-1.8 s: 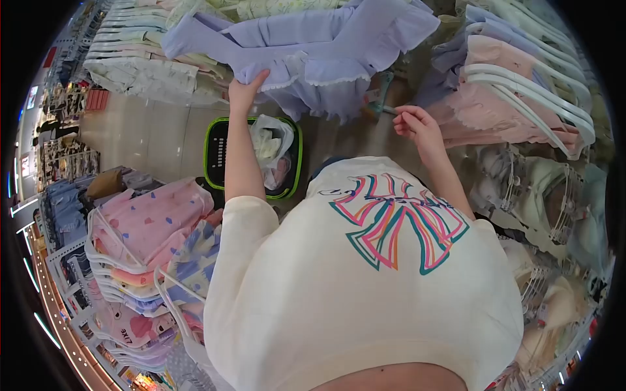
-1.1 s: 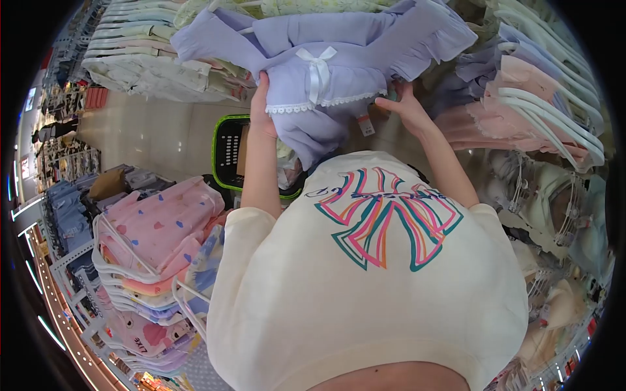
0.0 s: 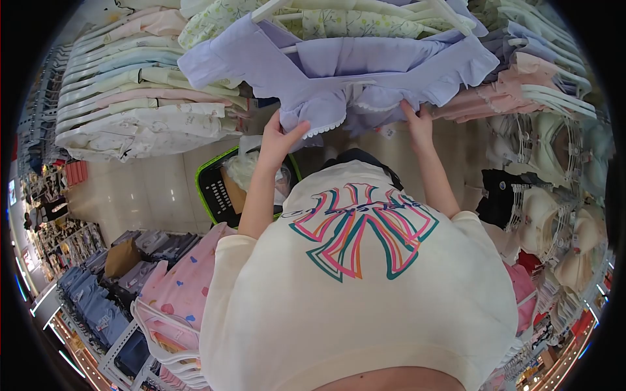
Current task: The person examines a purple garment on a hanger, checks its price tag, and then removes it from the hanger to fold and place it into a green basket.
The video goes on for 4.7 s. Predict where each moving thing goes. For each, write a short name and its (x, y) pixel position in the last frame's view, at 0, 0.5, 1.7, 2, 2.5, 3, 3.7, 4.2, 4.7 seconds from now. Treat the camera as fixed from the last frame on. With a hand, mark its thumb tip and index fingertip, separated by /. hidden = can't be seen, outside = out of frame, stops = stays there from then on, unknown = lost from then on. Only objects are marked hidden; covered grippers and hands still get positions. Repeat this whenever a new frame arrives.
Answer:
purple ruffled garment with price tag: (344, 93) (353, 93) (352, 114) (355, 111) (373, 108) (370, 105) (350, 98) (354, 101) (359, 100)
left hand: (307, 125)/(299, 109) (304, 129)/(300, 126) (260, 118)/(282, 105) (321, 125)/(262, 98) (352, 134)/(361, 92) (326, 116)/(335, 104) (299, 89)/(316, 79) (308, 99)/(300, 82) (341, 140)/(319, 121)
right hand: (404, 102)/(407, 102) (421, 102)/(423, 105) (442, 115)/(430, 107) (448, 120)/(421, 109) (457, 125)/(415, 110) (442, 122)/(425, 112) (362, 149)/(415, 111) (384, 133)/(378, 121) (428, 120)/(404, 109)

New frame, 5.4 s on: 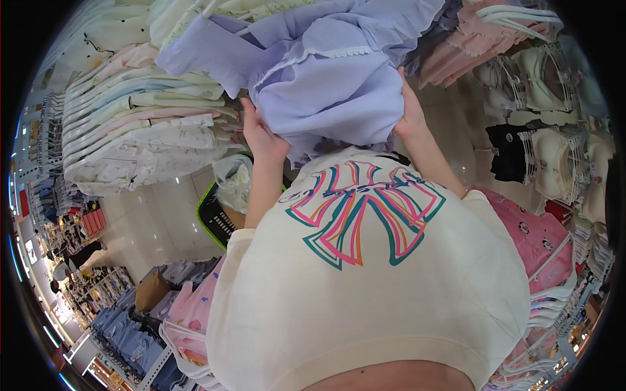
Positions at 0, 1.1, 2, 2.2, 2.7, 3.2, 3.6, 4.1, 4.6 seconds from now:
purple ruffled garment with price tag: (323, 76) (318, 64) (313, 76) (325, 73) (315, 79) (304, 82) (305, 89) (295, 90) (289, 79)
left hand: (244, 100)/(271, 87) (358, 133)/(349, 116) (316, 109)/(331, 99) (314, 109)/(338, 104) (313, 109)/(324, 102) (281, 93)/(299, 106) (283, 102)/(299, 109) (283, 112)/(292, 105) (276, 113)/(284, 108)
right hand: (401, 71)/(375, 68) (391, 60)/(353, 56) (354, 132)/(352, 98) (375, 106)/(371, 96) (360, 126)/(353, 120) (367, 109)/(350, 114) (332, 139)/(331, 128) (321, 131)/(319, 124) (315, 120)/(316, 116)

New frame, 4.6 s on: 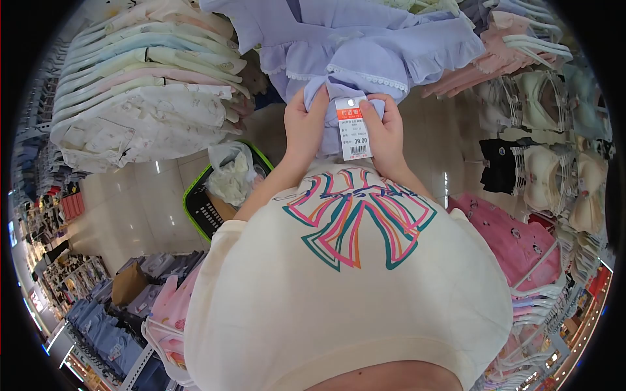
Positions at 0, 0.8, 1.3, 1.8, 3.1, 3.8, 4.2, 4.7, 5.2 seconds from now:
purple ruffled garment with price tag: (344, 59) (350, 49) (358, 55) (357, 58) (356, 64) (359, 68) (359, 71) stops
left hand: (325, 89)/(330, 87) (339, 90)/(342, 87) (340, 88)/(351, 101) (328, 85)/(348, 91) (323, 95)/(338, 94) (309, 84)/(325, 113) (339, 133)/(342, 131) (308, 101)/(322, 111) (299, 126)/(297, 113)
right hand: (364, 104)/(363, 101) (382, 95)/(371, 93) (396, 96)/(379, 100) (388, 107)/(372, 108) (382, 117)/(370, 109) (407, 114)/(394, 116) (416, 106)/(397, 102) (423, 108)/(406, 103) (444, 108)/(431, 102)

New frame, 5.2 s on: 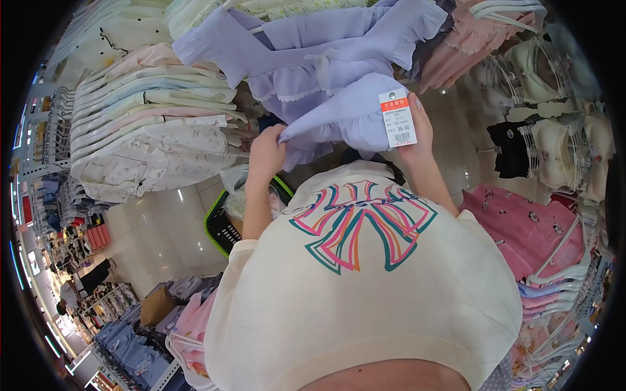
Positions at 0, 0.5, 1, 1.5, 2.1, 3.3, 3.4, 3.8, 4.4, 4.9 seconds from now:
left hand: (288, 142)/(284, 130) (271, 123)/(284, 128) (324, 131)/(329, 115) (339, 148)/(330, 124) (269, 113)/(293, 95) (310, 121)/(310, 118) (305, 127)/(308, 121) (310, 129)/(321, 109) (350, 148)/(354, 135) (300, 149)/(302, 138)
right hand: (417, 97)/(403, 95) (416, 96)/(401, 89) (350, 133)/(362, 76) (379, 107)/(366, 98) (405, 65)/(383, 67) (407, 116)/(400, 111) (405, 115)/(401, 111) (372, 123)/(369, 118) (368, 152)/(360, 146) (384, 107)/(382, 105)

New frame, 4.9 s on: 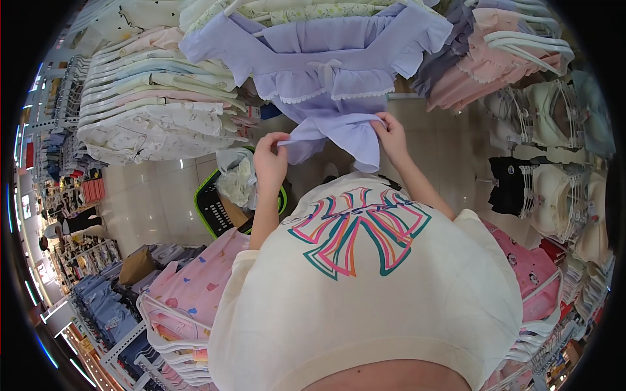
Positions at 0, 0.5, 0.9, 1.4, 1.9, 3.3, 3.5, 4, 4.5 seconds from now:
purple ruffled garment with price tag: (328, 93) (326, 90) (329, 93) (329, 89) (331, 86) (326, 85) (331, 78) (322, 63) (323, 60)
left hand: (281, 149)/(285, 139) (349, 147)/(344, 131) (319, 125)/(321, 105) (276, 127)/(280, 98) (347, 139)/(332, 117) (313, 117)/(319, 104) (318, 108)/(323, 98) (309, 86)/(317, 77) (311, 81)/(319, 74)
right hand: (373, 121)/(372, 119) (344, 129)/(336, 121) (356, 139)/(348, 127) (385, 105)/(382, 98) (359, 115)/(355, 116) (373, 104)/(372, 99) (381, 93)/(380, 87) (370, 75)/(366, 72) (364, 80)/(360, 79)

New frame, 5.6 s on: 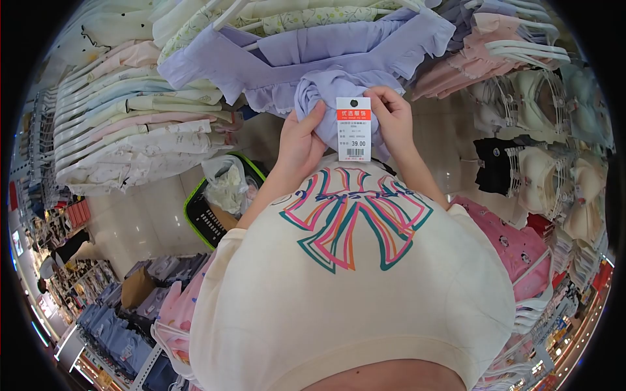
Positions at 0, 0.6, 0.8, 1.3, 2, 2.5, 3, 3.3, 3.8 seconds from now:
purple ruffled garment with price tag: (323, 73) (319, 86) (315, 93) (318, 105) (324, 109) (324, 111) (324, 112) (324, 112) (319, 115)
left hand: (319, 101)/(326, 92) (311, 116)/(319, 106) (305, 128)/(313, 116) (307, 148)/(315, 134) (313, 152)/(319, 136) (311, 157)/(317, 141) stops
right hand: (368, 97)/(362, 95) (360, 109)/(355, 107) (354, 118)/(349, 117) (356, 136)/(351, 133) (363, 138)/(358, 135) stops

